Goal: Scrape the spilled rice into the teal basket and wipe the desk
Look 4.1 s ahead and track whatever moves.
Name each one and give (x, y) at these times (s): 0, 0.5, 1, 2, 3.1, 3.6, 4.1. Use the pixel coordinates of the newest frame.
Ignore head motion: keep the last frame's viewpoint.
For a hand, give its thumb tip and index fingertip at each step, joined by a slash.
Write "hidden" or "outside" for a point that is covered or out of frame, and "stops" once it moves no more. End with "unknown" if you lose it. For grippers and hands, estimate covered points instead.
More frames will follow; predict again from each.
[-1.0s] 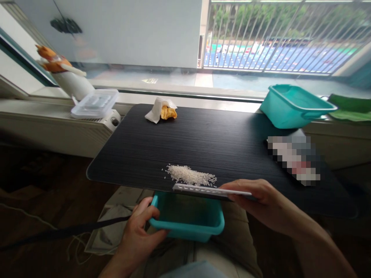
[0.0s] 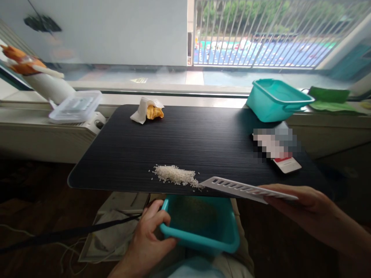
teal plastic basket: (200, 223) (198, 221) (198, 222) (197, 221) (197, 222) (194, 219) (193, 219)
white slotted plastic scraper: (246, 190) (249, 192) (234, 187) (230, 189) (231, 195) (230, 196) (230, 186)
right hand: (266, 196)/(254, 190) (269, 200)/(257, 194) (252, 192)/(243, 190) (248, 193)/(238, 192) (250, 200)/(239, 197) (245, 198)/(234, 196) (246, 191)/(236, 189)

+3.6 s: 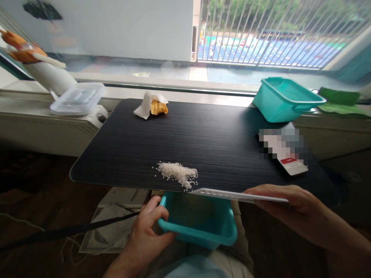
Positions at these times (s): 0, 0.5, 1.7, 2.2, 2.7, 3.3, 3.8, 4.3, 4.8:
teal plastic basket: (197, 218) (196, 218) (194, 217) (194, 217) (185, 213) (187, 214) (193, 217) stops
white slotted plastic scraper: (237, 196) (237, 187) (221, 183) (224, 190) (209, 188) (228, 177) (226, 178) (240, 184) (247, 204)
left hand: (167, 226)/(163, 229) (167, 227)/(163, 228) (164, 226)/(162, 227) (164, 226)/(161, 227) (157, 224)/(153, 225) (158, 224)/(155, 224) (162, 228)/(161, 227) stops
right hand: (253, 200)/(241, 197) (254, 193)/(242, 190) (237, 187)/(227, 186) (243, 195)/(232, 192) (225, 190)/(214, 189) (242, 184)/(232, 180) (243, 185)/(232, 181) (259, 193)/(247, 187) (265, 208)/(252, 204)

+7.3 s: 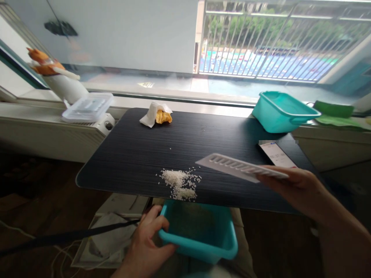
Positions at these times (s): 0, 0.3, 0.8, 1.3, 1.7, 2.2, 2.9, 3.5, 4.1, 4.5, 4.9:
teal plastic basket: (198, 229) (200, 230) (200, 228) (192, 227) (188, 224) (191, 223) (206, 233) (205, 229) (204, 230) stops
white slotted plastic scraper: (239, 168) (216, 125) (198, 168) (173, 160) (169, 166) (167, 179) (247, 187) (256, 208) (247, 206) (240, 205) (235, 204)
left hand: (165, 239)/(165, 238) (162, 244)/(165, 239) (166, 241)/(167, 236) (157, 248)/(156, 245) (161, 239)/(154, 238) (160, 240)/(157, 238) (171, 239)/(172, 235) (172, 235)/(172, 234) (169, 239)/(170, 238) stops
right hand: (256, 175)/(246, 170) (226, 129)/(223, 128) (219, 174)/(203, 169) (193, 162)/(178, 161) (190, 163)/(175, 163) (189, 162)/(173, 166) (266, 199)/(252, 189) (278, 217)/(265, 210) (267, 215)/(254, 210) (263, 212)/(249, 208) (256, 210)/(244, 207)

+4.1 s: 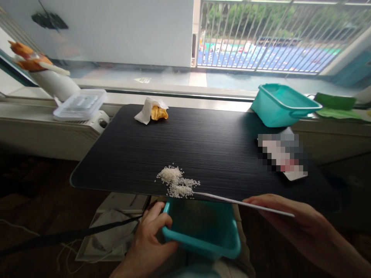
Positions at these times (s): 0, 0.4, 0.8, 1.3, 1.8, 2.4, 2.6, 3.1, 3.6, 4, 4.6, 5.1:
teal plastic basket: (201, 227) (200, 227) (199, 226) (197, 227) (194, 226) (197, 227) stops
white slotted plastic scraper: (243, 204) (237, 203) (232, 202) (228, 204) (224, 204) (240, 199) (242, 190) (248, 199) (243, 185) (244, 189) (244, 203) (246, 192)
right hand: (264, 213)/(251, 208) (260, 210)/(246, 206) (253, 208)/(241, 205) (246, 206)/(233, 205) (241, 205)/(229, 204) (258, 205)/(245, 198) (262, 202)/(250, 195) (268, 205)/(255, 198) (265, 199)/(253, 192) (265, 202)/(254, 194) (265, 208)/(251, 204) (264, 201)/(258, 196)

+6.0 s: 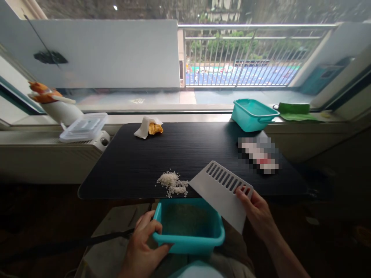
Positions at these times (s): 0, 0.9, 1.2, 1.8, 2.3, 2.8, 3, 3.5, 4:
white slotted plastic scraper: (223, 194) (222, 196) (222, 193) (221, 198) (219, 195) (219, 195) (222, 198) (218, 195) (210, 196)
right hand: (237, 190)/(235, 192) (234, 188)/(234, 194) (233, 186)/(233, 192) (230, 186)/(231, 191) (228, 185)/(229, 190) (229, 185)/(231, 191) (232, 187)/(233, 192) (228, 185)/(230, 191) (220, 185)/(224, 192)

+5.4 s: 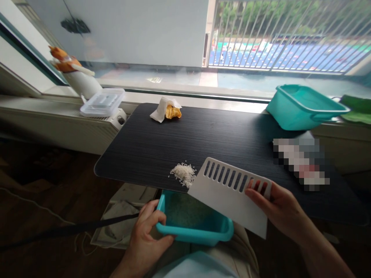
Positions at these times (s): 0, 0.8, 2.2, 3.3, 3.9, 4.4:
teal plastic basket: (194, 219) (201, 221) (198, 220) (198, 215) (199, 218) (196, 219)
white slotted plastic scraper: (231, 195) (244, 190) (241, 195) (239, 189) (235, 192) (229, 194)
left hand: (164, 229)/(163, 232) (170, 232)/(170, 233) (169, 227)/(167, 228) (171, 225)/(168, 224) (172, 226)/(170, 226) (167, 228)/(166, 226)
right hand: (245, 189)/(246, 191) (256, 188)/(257, 192) (260, 188)/(256, 191) (258, 187)/(252, 190) (250, 186)/(246, 189) (244, 185)/(240, 188)

